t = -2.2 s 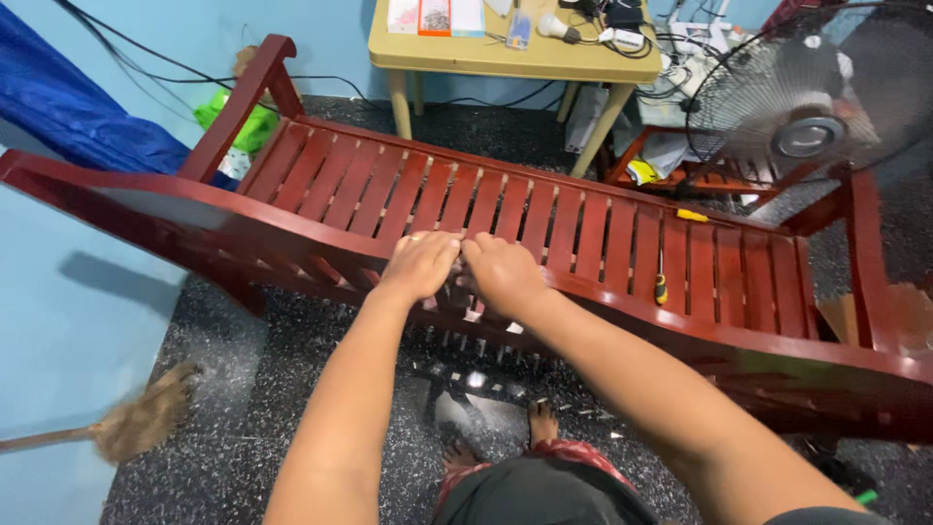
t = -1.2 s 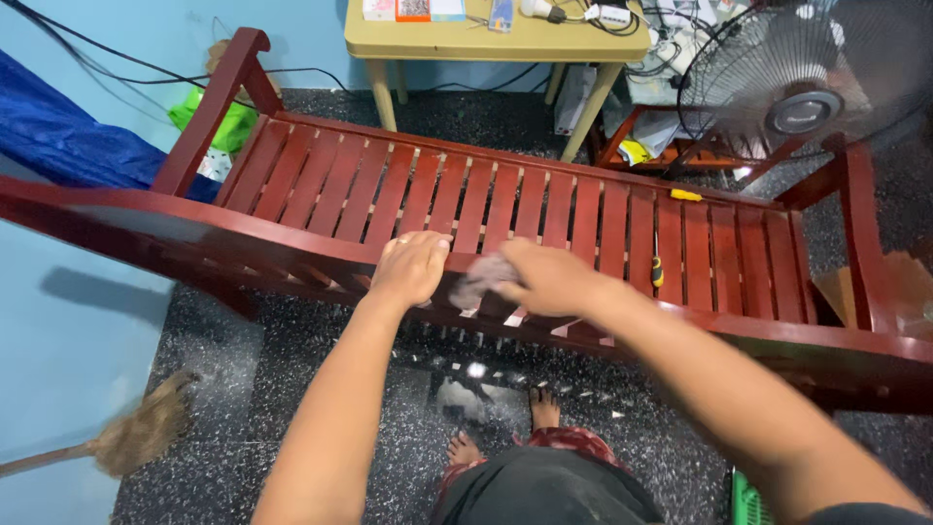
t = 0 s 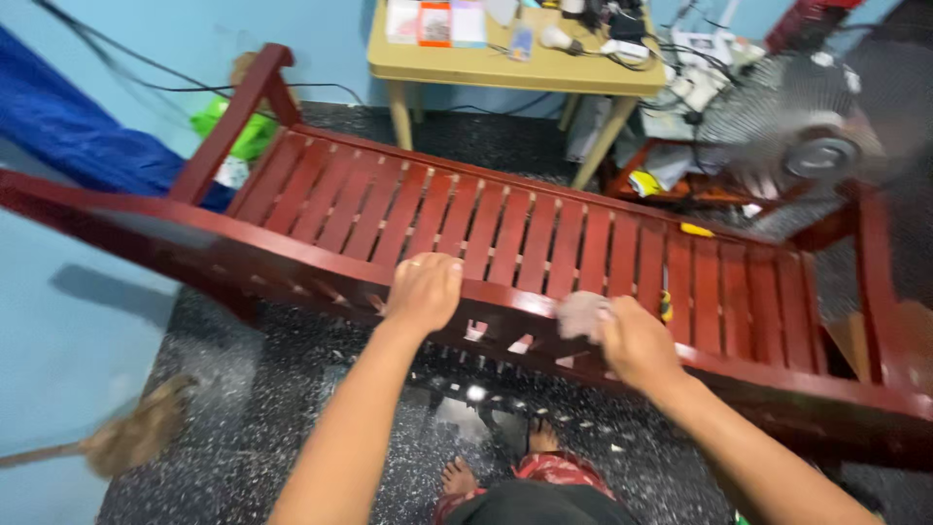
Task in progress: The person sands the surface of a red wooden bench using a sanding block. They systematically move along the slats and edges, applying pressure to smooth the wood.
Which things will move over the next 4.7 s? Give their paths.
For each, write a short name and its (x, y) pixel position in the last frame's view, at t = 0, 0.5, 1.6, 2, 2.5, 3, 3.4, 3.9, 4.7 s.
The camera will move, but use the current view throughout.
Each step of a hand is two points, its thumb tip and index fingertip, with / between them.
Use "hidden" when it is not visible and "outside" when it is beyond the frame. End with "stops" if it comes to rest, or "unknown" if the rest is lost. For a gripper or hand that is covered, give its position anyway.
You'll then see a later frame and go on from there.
pinkish-gray sandpaper piece: (582, 314) (411, 303) (457, 297) (387, 290) (455, 303) (399, 294) (402, 295) (435, 301) (445, 305)
left hand: (454, 266)/(456, 263) (387, 278)/(374, 257) (329, 266)/(312, 242) (333, 268)/(316, 244) (338, 272)/(321, 246) (340, 273)/(323, 247) (343, 272)/(325, 245) (341, 270)/(324, 247) (332, 273)/(315, 246)
right hand: (603, 315)/(608, 317) (422, 291)/(440, 284) (477, 296)/(498, 290) (392, 284)/(415, 275) (459, 299)/(496, 302) (405, 299)/(429, 292) (402, 290)/(439, 298) (432, 302)/(459, 289) (447, 301)/(471, 292)

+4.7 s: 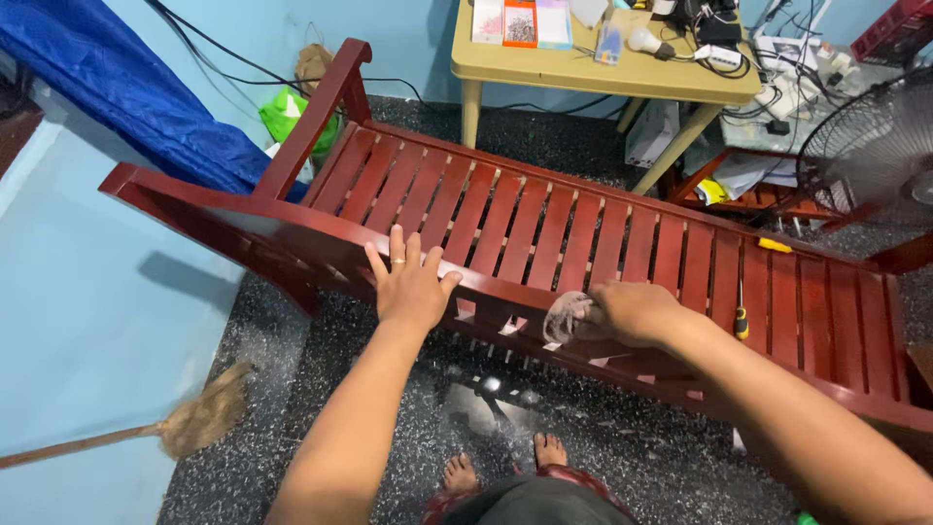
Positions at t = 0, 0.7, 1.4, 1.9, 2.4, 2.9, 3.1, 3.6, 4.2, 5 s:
pinkish-gray sandpaper piece: (569, 316) (559, 310) (425, 274) (481, 292) (454, 272) (406, 263) (464, 283) (411, 260) (474, 295) (485, 288)
left hand: (456, 276)/(435, 246) (451, 272)/(433, 241) (396, 228)/(314, 195) (387, 221)/(333, 202) (384, 219)/(343, 205) (393, 220)/(350, 207) (394, 222)/(355, 209) (388, 222)/(355, 210) (390, 226)/(356, 214) (382, 218)/(338, 199)
right hand: (576, 314)/(594, 305) (571, 309)/(585, 294) (429, 275)/(408, 235) (479, 267)/(456, 267) (462, 250)/(435, 254) (413, 251)/(397, 251) (478, 269)/(451, 269) (408, 245)/(383, 250) (475, 270)/(454, 276) (489, 286)/(474, 293)

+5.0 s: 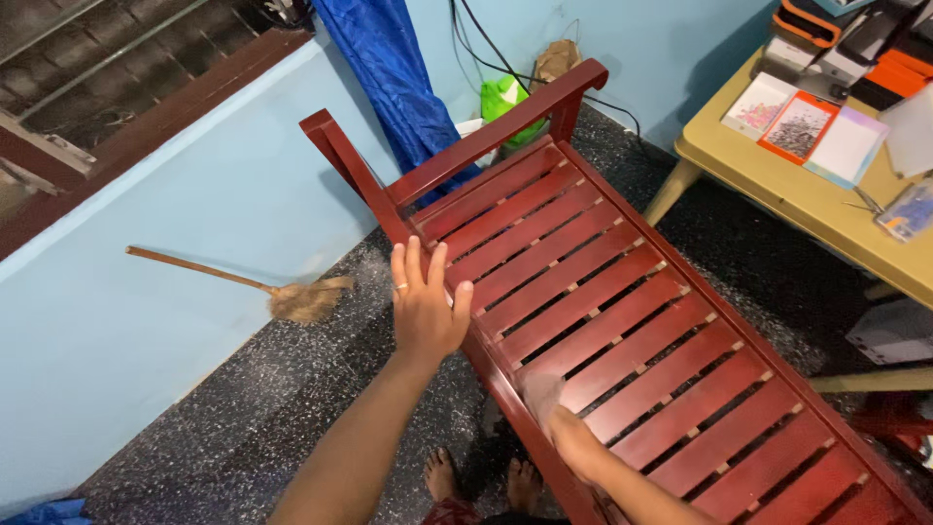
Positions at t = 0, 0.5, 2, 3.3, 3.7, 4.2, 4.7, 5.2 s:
pinkish-gray sandpaper piece: (539, 394) (487, 312) (502, 340) (524, 369) (465, 274) (498, 335) (490, 339) (470, 280)
left hand: (467, 288)/(440, 248) (463, 285)/(444, 245) (455, 283)/(447, 252) (439, 277)/(416, 234) (435, 270)/(415, 234) (436, 270)/(414, 235) (430, 269)/(414, 242) (428, 264)/(413, 239)
right hand: (542, 398)/(529, 387) (485, 312)/(466, 309) (498, 338)/(488, 341) (531, 383)/(518, 362) (472, 291)/(473, 280) (500, 351)/(494, 333) (496, 357)/(482, 332) (477, 297)/(474, 285)

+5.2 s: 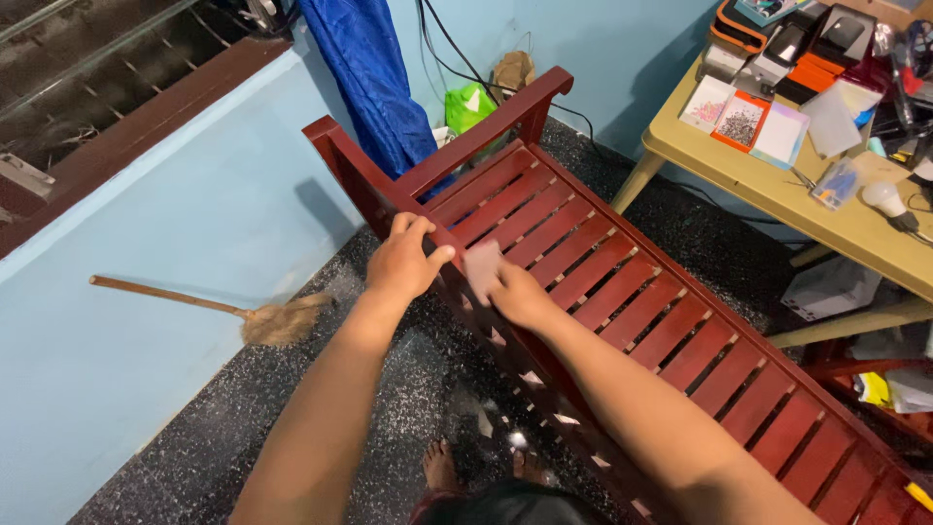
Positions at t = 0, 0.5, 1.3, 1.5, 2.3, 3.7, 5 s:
pinkish-gray sandpaper piece: (483, 268) (545, 341) (533, 321) (494, 277) (524, 304) (475, 328) (465, 312)
left hand: (451, 253)/(431, 231) (448, 251)/(434, 234) (444, 250)/(438, 228) (445, 250)/(437, 231) (439, 251)/(423, 205) (467, 257)/(466, 232) (454, 262)/(467, 237)
right hand: (492, 283)/(486, 273) (550, 351)/(541, 337) (537, 332)/(532, 303) (498, 286)/(496, 265) (522, 314)/(524, 292) (490, 331)/(507, 298) (481, 321)/(495, 280)

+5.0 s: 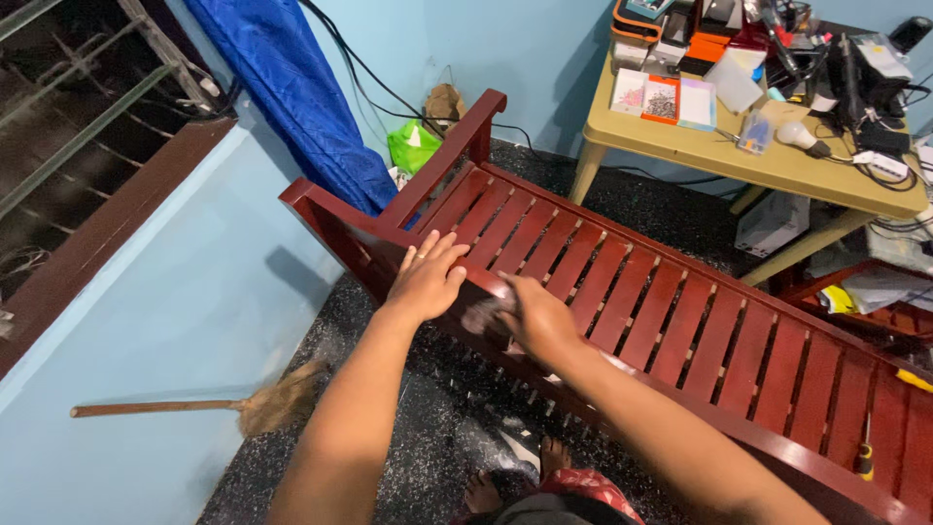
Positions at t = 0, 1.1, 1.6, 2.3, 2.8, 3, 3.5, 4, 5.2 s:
pinkish-gray sandpaper piece: (484, 314) (488, 295) (432, 287) (559, 369) (620, 399) (639, 411) (663, 402) (681, 388) outside
left hand: (459, 271)/(463, 246) (404, 260)/(391, 232) (430, 251)/(428, 233) (454, 292)/(450, 248) (451, 299)/(452, 251) (451, 302)/(453, 249) (450, 304)/(452, 250) (454, 307)/(450, 246) (593, 367)/(585, 338)
right hand: (501, 317)/(503, 275) (497, 285)/(509, 280) (444, 284)/(436, 248) (592, 356)/(594, 329) (640, 399)/(617, 388) (650, 399)/(627, 386) (677, 396)/(662, 389) (679, 371)/(689, 410) outside

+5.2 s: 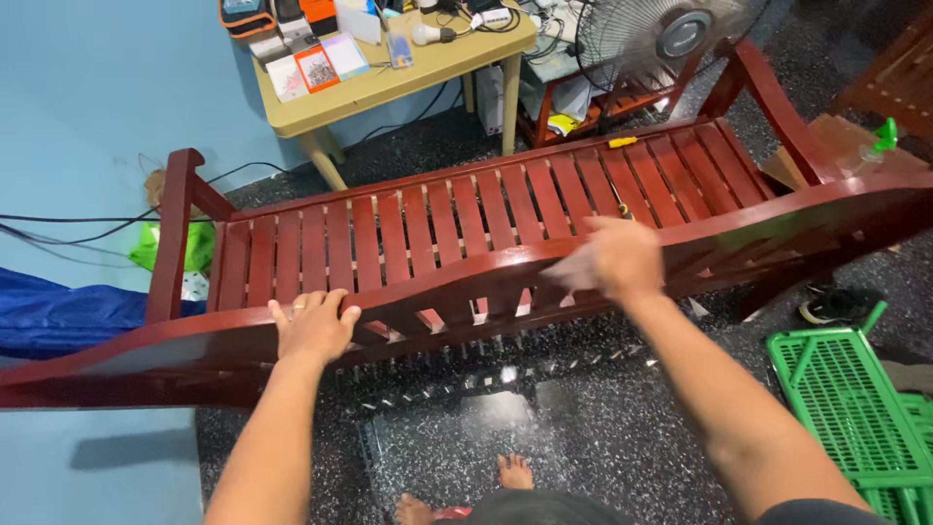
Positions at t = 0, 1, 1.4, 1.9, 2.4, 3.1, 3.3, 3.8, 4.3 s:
pinkish-gray sandpaper piece: (574, 268) (610, 248) (505, 272) (467, 300) (566, 275) (592, 265) (538, 274) (579, 270) (530, 290)
right hand: (597, 230)/(591, 223) (628, 225)/(633, 207) (544, 259)/(534, 250) (476, 288)/(476, 273) (568, 272)/(566, 265) (588, 260)/(587, 258) (516, 279)/(511, 280) (581, 263)/(566, 267) (542, 279)/(529, 277)

